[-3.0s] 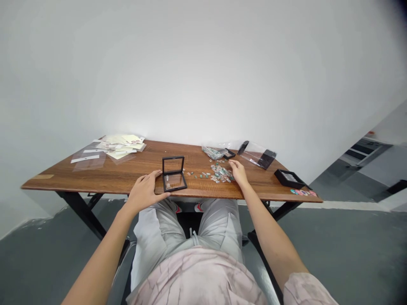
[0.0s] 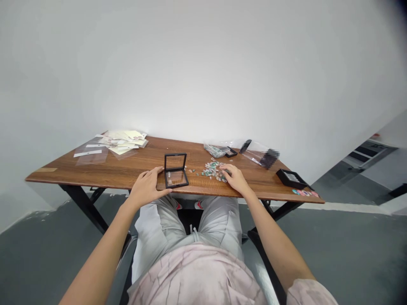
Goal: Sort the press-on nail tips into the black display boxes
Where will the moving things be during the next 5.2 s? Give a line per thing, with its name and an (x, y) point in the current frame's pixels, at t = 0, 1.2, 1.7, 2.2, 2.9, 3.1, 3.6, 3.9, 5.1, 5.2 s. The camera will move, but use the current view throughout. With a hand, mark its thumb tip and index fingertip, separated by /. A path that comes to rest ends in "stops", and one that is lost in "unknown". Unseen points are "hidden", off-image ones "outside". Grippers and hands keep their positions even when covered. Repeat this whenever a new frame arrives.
right hand: (223, 171)/(218, 169) (228, 169)/(225, 168) (223, 170)/(221, 169) (222, 169)/(221, 169) (222, 169)/(220, 171) (226, 166)/(224, 165) (202, 177)/(200, 179) (199, 178)/(196, 180) (198, 175)/(194, 178) (198, 173)/(194, 178)

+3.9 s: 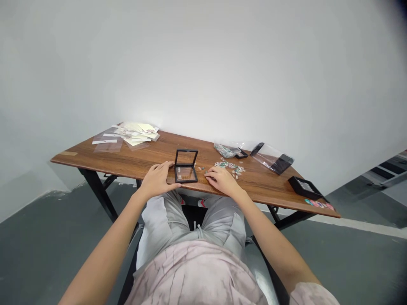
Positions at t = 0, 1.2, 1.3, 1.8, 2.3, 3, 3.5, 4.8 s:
pink press-on nail tip: hidden hidden hidden (203, 175) (193, 168) (191, 176) stops
right hand: (208, 177)/(205, 178) (207, 173)/(203, 176) (208, 171)/(203, 175) (204, 176)/(204, 176) (194, 170)/(193, 170) (194, 177)/(193, 176) (207, 169)/(206, 171) (217, 181)/(214, 181)

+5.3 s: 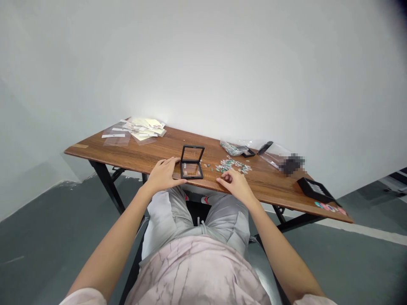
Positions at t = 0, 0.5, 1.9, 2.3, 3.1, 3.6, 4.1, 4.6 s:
pink press-on nail tip: hidden hidden hidden hidden (220, 173) (199, 165) stops
right hand: (219, 178)/(223, 179) (218, 178)/(218, 177) (236, 175)/(236, 174) (227, 176)/(226, 176) (221, 173)/(220, 174) (200, 165)/(198, 165) (198, 166)/(197, 166) (200, 164)/(200, 163)

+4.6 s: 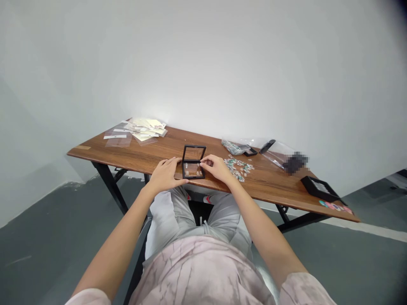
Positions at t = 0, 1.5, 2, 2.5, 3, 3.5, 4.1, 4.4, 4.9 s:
right hand: (201, 164)/(201, 163) (246, 179)/(242, 177) (250, 180)/(249, 180) (248, 175)/(247, 174) (246, 174)/(246, 175) (247, 179)/(246, 180) (250, 180)/(248, 182) (251, 182)/(248, 178) (247, 180)/(247, 179)

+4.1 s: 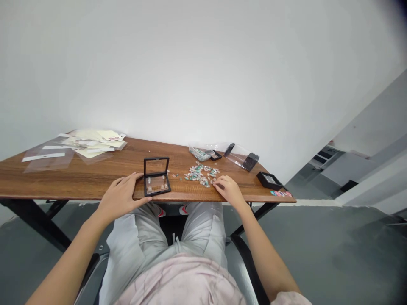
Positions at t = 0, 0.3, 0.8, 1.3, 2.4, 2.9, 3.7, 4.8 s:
pink press-on nail tip: hidden (214, 183) (212, 183) (164, 184) (155, 188) stops
pink press-on nail tip: hidden hidden hidden hidden hidden (210, 181) (167, 186) (153, 188)
right hand: (215, 184)/(213, 186) (215, 185)/(213, 182) (212, 184)/(212, 183) (166, 186)/(167, 183) (195, 171)/(195, 172) (211, 182)/(212, 182) (168, 187)/(169, 187) (154, 189)/(155, 188)

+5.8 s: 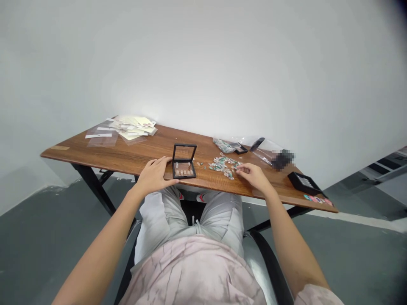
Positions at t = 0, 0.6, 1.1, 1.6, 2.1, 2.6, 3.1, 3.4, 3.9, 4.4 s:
pale press-on nail tip: hidden (234, 170) (235, 172) (213, 162) (186, 163) stops
right hand: (238, 170)/(235, 169) (235, 170)/(233, 172) (235, 172)/(233, 173) (215, 165)/(213, 165) (188, 165)/(187, 165) (204, 160)/(201, 160) (228, 171)/(228, 173) (232, 171)/(230, 171) (227, 170)/(230, 172) (234, 171)/(232, 172)

